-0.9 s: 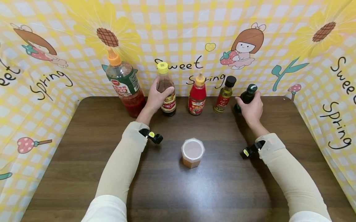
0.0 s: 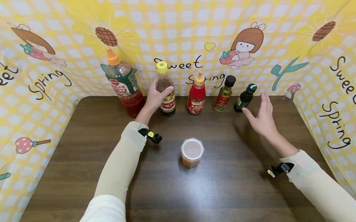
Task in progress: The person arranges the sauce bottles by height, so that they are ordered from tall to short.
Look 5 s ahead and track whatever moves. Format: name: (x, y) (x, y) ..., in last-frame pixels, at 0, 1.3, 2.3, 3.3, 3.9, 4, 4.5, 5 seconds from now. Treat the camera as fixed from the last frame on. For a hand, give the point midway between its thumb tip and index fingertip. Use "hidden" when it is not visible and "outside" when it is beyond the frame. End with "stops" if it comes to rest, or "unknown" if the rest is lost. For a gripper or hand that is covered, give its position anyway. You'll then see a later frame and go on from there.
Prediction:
honey jar with translucent white lid: (192, 153) (192, 153) (192, 153) (192, 153) (194, 153) (195, 152) (208, 145) (225, 140)
right hand: (246, 101) (198, 139) (179, 146) (180, 151) (182, 149) (183, 149) (196, 141) (215, 133)

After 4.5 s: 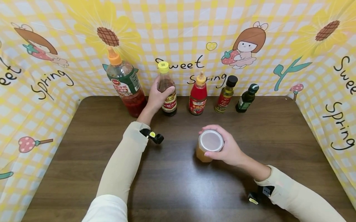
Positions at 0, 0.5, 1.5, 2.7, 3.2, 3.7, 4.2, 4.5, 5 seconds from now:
honey jar with translucent white lid: (209, 146) (227, 140) (258, 124) (272, 109) (274, 107) (272, 104) (272, 102) stops
right hand: (197, 141) (216, 133) (250, 114) (266, 98) (268, 95) (267, 94) (266, 92) stops

